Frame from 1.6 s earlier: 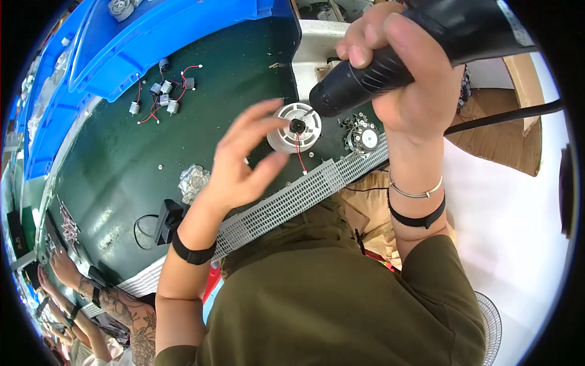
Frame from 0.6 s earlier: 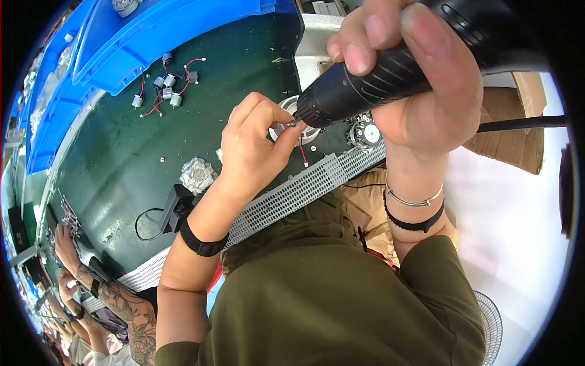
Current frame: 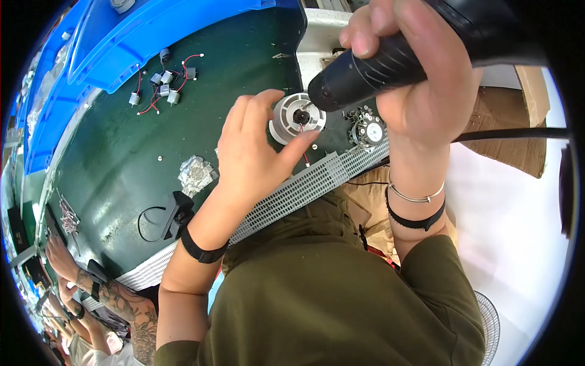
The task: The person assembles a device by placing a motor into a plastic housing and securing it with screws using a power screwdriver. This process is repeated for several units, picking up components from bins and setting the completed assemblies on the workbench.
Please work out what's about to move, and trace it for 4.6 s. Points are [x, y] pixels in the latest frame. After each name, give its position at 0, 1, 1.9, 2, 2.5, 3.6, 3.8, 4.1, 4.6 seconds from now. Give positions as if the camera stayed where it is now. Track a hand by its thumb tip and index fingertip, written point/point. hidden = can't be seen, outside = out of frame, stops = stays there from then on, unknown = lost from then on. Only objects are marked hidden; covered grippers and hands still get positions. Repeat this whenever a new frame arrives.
black power screwdriver: [425, 48] [411, 41] [427, 59] [423, 48] [410, 35] [402, 34] stops
left hand: [305, 132]/[285, 107] [280, 131]/[279, 116] [302, 124]/[297, 105] [299, 128]/[288, 96] [277, 126]/[275, 104] [279, 132]/[279, 115] unknown
right hand: [357, 7]/outside [380, 9]/outside outside outside outside outside outside outside [308, 14]/outside

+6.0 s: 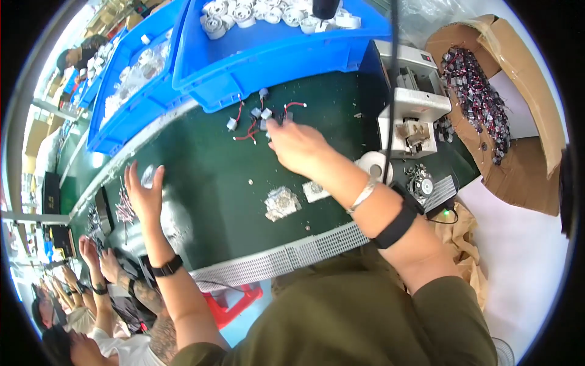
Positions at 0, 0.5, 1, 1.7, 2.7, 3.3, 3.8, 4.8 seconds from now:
black power screwdriver: [324, 7] [324, 7] [324, 7] [324, 7] [324, 7] [324, 7] [324, 7] [464, 115]
white round housing with motor: [149, 176] [133, 183] hidden hidden hidden hidden hidden hidden
white round plastic housing: hidden hidden [316, 36] [376, 169] [385, 162] [371, 171] stops
small motor with red wire: [271, 127] [297, 148] [333, 166] [414, 138] [388, 187] [377, 169] [372, 173] [372, 170]
left hand: [157, 169]/[138, 162] [252, 30]/[244, 20] [315, 42]/[316, 26] [362, 175]/[376, 161] [385, 176]/[386, 172] [369, 189]/[367, 154] [361, 206]/[360, 184] [366, 189]/[374, 171]
right hand: [273, 144]/[279, 132] [300, 155]/[289, 137] [325, 185]/[341, 166] [413, 145]/[430, 126] [387, 198]/[383, 169] [374, 176]/[381, 163] [403, 46]/[423, 11] [467, 106]/[474, 77]

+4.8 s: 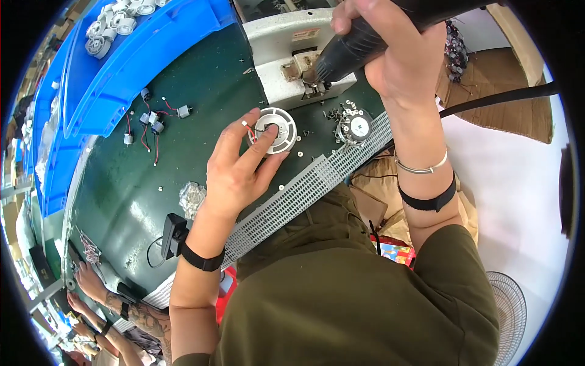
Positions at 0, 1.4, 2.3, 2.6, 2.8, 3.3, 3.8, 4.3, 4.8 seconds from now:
black power screwdriver: [388, 26] [370, 39] [388, 46] [378, 15] outside outside stops
white round plastic housing: [273, 131] hidden [276, 130] [277, 129] [170, 143] hidden hidden hidden [86, 215]
white round plastic housing: hidden hidden hidden hidden hidden hidden hidden outside [267, 134]
small motor with red wire: [272, 130] hidden [276, 127] [277, 128] [170, 143] hidden hidden hidden [86, 215]
small motor with red wire: [184, 112] [184, 112] [184, 112] [184, 112] [184, 112] [188, 124] [194, 141] [226, 116] [277, 84]
right hand: outside [279, 32]/outside [282, 69]/[277, 31] [267, 48]/[257, 1] outside [194, 127]/[178, 111] [196, 155]/[184, 145] [223, 172]/[215, 158] [286, 104]/[302, 66]

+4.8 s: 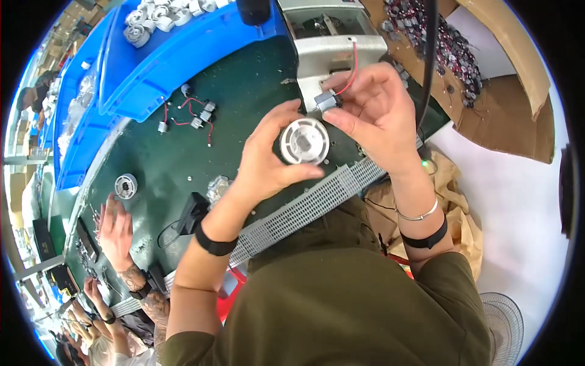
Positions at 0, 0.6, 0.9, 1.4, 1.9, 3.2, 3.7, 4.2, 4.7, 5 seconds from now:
black power screwdriver: [254, 11] [254, 11] [254, 11] [254, 11] [254, 11] [413, 57] [408, 70] [402, 72] [411, 68] [420, 76]
small motor with red wire: [326, 101] [325, 120] [313, 134] [309, 141] [309, 138] [306, 141] [307, 139] [311, 137] stops
left hand: [319, 175]/[301, 120] [325, 160]/[295, 113] [316, 164]/[295, 119] [320, 158]/[292, 132] [313, 167]/[303, 137] [311, 164]/[308, 141] stops
right hand: [329, 118]/[346, 89] [336, 130]/[328, 109] [322, 142]/[319, 122] [315, 144]/[318, 134] [304, 90]/[305, 59] [374, 43]/[389, 4] [351, 49]/outside [344, 73]/outside [322, 89]/[329, 33] [343, 78]/[371, 10]

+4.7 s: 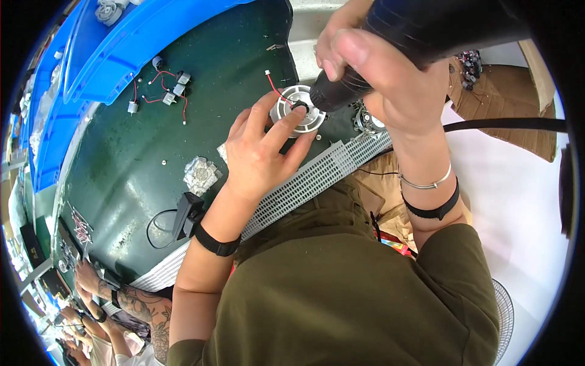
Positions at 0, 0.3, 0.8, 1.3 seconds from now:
black power screwdriver: [416, 38] [424, 46] [432, 54] [428, 58]
left hand: [304, 135]/[299, 112] [304, 136]/[299, 112] [313, 121]/[311, 102] [304, 124]/[296, 121]
right hand: [326, 42]/outside [356, 30]/outside [362, 24]/[367, 12] [379, 7]/outside

